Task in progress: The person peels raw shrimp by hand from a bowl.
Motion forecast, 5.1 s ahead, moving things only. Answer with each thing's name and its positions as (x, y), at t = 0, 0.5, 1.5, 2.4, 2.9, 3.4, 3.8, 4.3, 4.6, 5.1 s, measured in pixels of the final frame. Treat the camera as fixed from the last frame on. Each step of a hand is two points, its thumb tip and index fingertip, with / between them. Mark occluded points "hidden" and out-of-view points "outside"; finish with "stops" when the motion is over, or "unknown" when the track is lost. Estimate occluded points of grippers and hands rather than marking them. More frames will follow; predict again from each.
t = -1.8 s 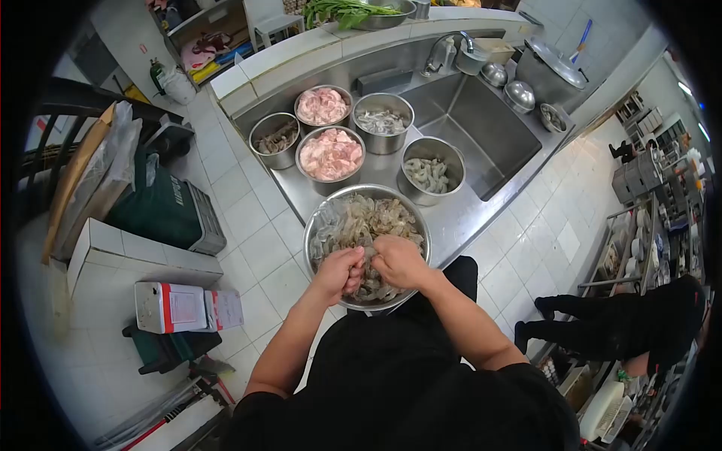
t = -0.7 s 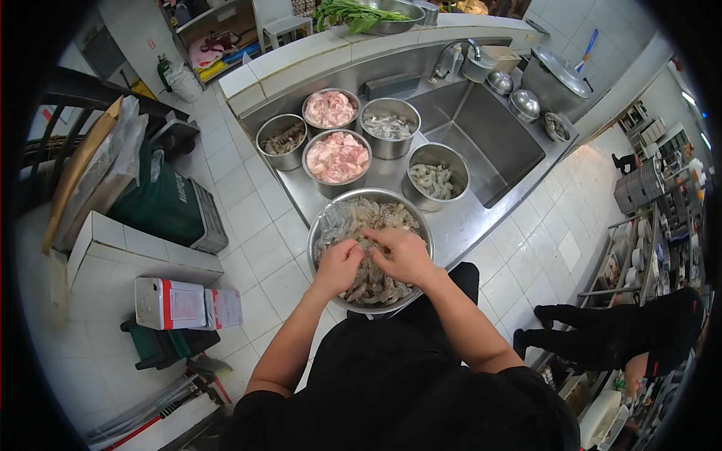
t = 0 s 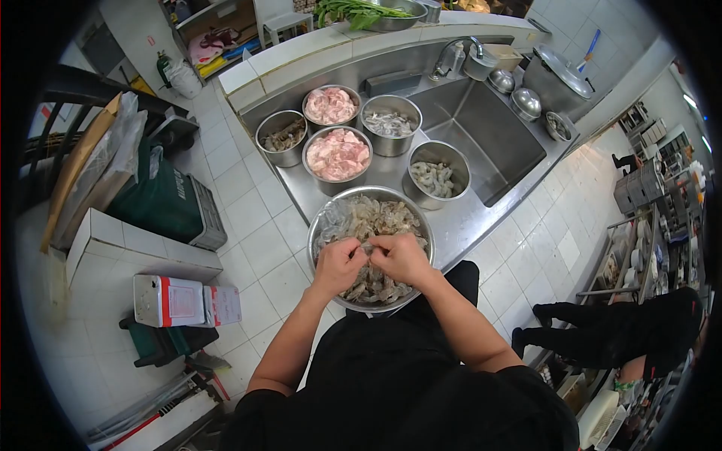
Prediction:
raw gray shrimp: hidden hidden hidden (389, 261) (373, 258) (366, 256) (356, 253) (368, 256) (367, 248) (375, 242)
left hand: (362, 250)/(357, 254) (353, 247)/(356, 256) (367, 248)/(365, 264) (386, 271)/(385, 249) (371, 257)/(369, 258) (359, 245)/(357, 264) (352, 247)/(349, 259) (365, 261)/(358, 263) (358, 250)/(356, 249) (369, 248)/(368, 263)
right hand: (375, 252)/(371, 243) (369, 255)/(371, 243) (388, 238)/(381, 231) (402, 256)/(409, 258) (378, 263)/(378, 251) (372, 257)/(380, 256) (384, 246)/(385, 237) (376, 261)/(373, 256) (389, 250)/(381, 245) (387, 241)/(379, 233)

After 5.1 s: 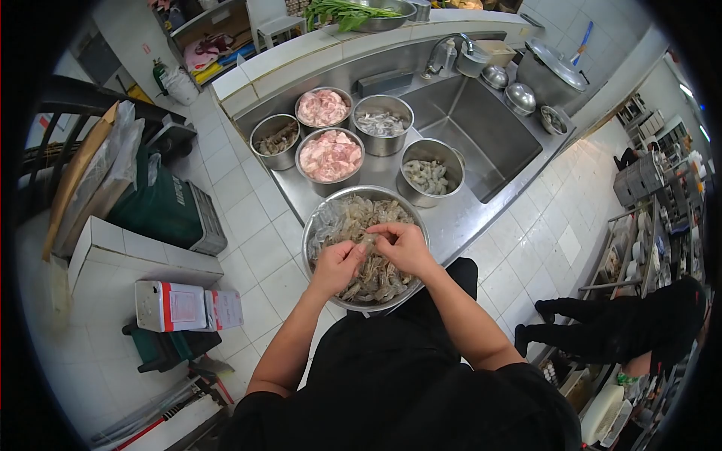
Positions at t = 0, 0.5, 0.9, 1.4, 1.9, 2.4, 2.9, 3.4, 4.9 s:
raw gray shrimp: (367, 241) (402, 231) hidden hidden hidden hidden hidden hidden hidden
left hand: (361, 247)/(361, 262) (362, 257)/(355, 260) (365, 259)/(358, 250) (367, 261)/(364, 254) (363, 259)/(359, 246) (367, 262)/(364, 244) (372, 259)/(380, 260) (356, 246)/(359, 263) (355, 252)/(355, 252)
right hand: (378, 240)/(370, 232) (399, 218)/(395, 211) (438, 178)/(439, 163) (440, 172)/(439, 174) (437, 169)/(430, 167) (398, 256)/(407, 255) (379, 271)/(385, 265) (374, 253)/(378, 253) (369, 244)/(360, 245)

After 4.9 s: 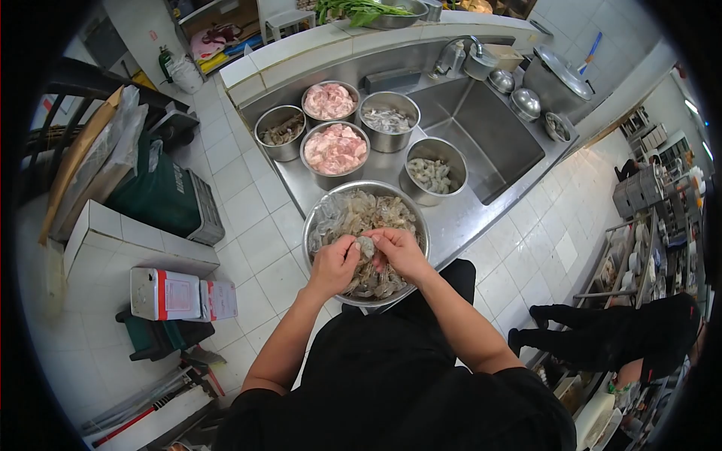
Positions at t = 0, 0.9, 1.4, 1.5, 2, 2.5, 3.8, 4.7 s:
raw gray shrimp: (365, 245) (363, 239) (364, 237) (368, 241) (389, 225) hidden hidden hidden
raw gray shrimp: hidden hidden hidden hidden hidden hidden (374, 254) (348, 255)
left hand: (358, 246)/(357, 246) (351, 237)/(354, 255) (357, 242)/(361, 256) (359, 247)/(360, 262) (360, 255)/(352, 252) (357, 261)/(352, 235) (373, 264)/(371, 253) (345, 240)/(346, 253)
right hand: (372, 238)/(362, 239) (387, 239)/(383, 235) (377, 235)/(367, 230) (378, 233)/(370, 231) (403, 213)/(397, 211) (380, 273)/(393, 261) (382, 252)/(378, 249) (378, 245)/(382, 238)

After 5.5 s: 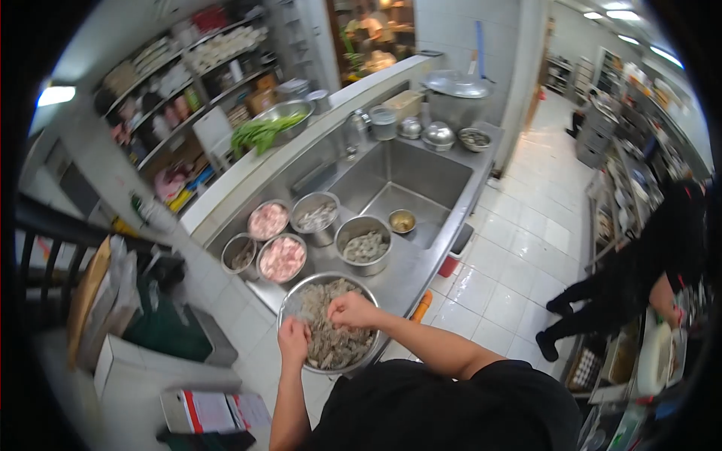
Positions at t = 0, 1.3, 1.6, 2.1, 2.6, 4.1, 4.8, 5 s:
raw gray shrimp: (312, 327) (338, 300) hidden hidden hidden hidden hidden hidden
raw gray shrimp: hidden hidden hidden hidden (320, 324) (309, 327) (347, 259) hidden
left hand: (301, 321)/(307, 327) (314, 324)/(317, 331) (322, 338)/(309, 316) (314, 315)/(306, 300) (318, 330)/(318, 331) (303, 331)/(310, 338) (314, 340)/(304, 329) (309, 342)/(299, 328)
right hand: (334, 320)/(327, 316) (336, 292)/(330, 290) (345, 293)/(349, 291) (341, 338)/(334, 331) (327, 330)/(329, 324) (319, 326)/(311, 317) (347, 266)/(348, 260) (333, 305)/(334, 303)

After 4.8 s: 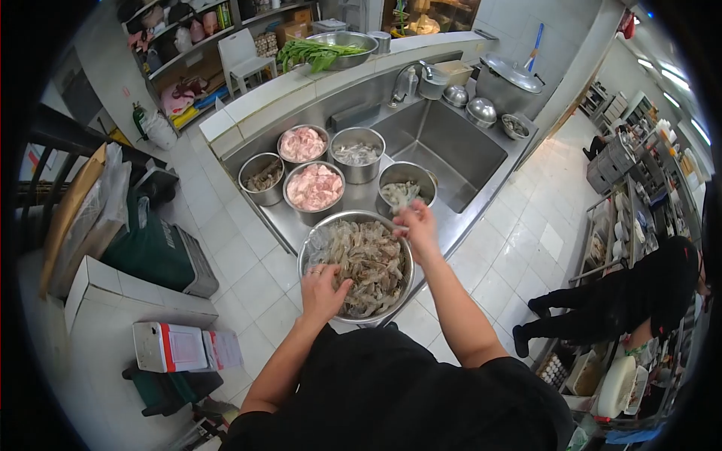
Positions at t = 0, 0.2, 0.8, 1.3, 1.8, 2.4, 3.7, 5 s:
raw gray shrimp: hidden hidden (365, 276) (354, 262) (347, 272) (342, 276) (349, 268) hidden
left hand: (348, 282)/(338, 269) (341, 285)/(333, 267) (359, 284)/(360, 266) (348, 271)/(354, 274) (341, 270)/(343, 282) (338, 275)/(339, 285) (341, 270)/(345, 280) (353, 294)/(349, 279)
right hand: (404, 209)/(403, 202) (379, 247)/(377, 245) (367, 281)/(373, 279) (357, 269)/(357, 265) (355, 277)/(360, 273) (361, 270)/(366, 266) (365, 270)/(361, 258) (367, 300)/(378, 292)

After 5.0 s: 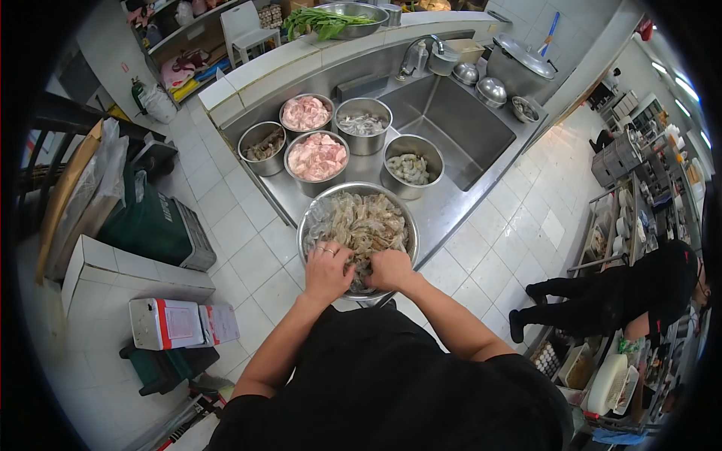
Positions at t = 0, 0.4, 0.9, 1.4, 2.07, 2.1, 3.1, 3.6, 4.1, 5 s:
raw gray shrimp: hidden (355, 259) (352, 245) (353, 246) (346, 254) (346, 254) (351, 254) (358, 246) (408, 194) hidden
left hand: (355, 270)/(351, 254) (356, 263)/(352, 256) (340, 247)/(336, 241) (344, 249)/(346, 261) (336, 256)/(337, 268) (336, 255)/(337, 268) (346, 254)/(341, 261) (348, 250)/(349, 263) (358, 257)/(348, 239) (365, 266)/(361, 255)
right hand: (368, 277)/(380, 268) (357, 265)/(360, 261) (363, 251)/(367, 244) (363, 252)/(367, 244) (371, 244)/(372, 236) (371, 243)/(371, 233) (366, 257)/(360, 256) (367, 245)/(354, 236) (412, 193)/(404, 187) (364, 248)/(368, 258)

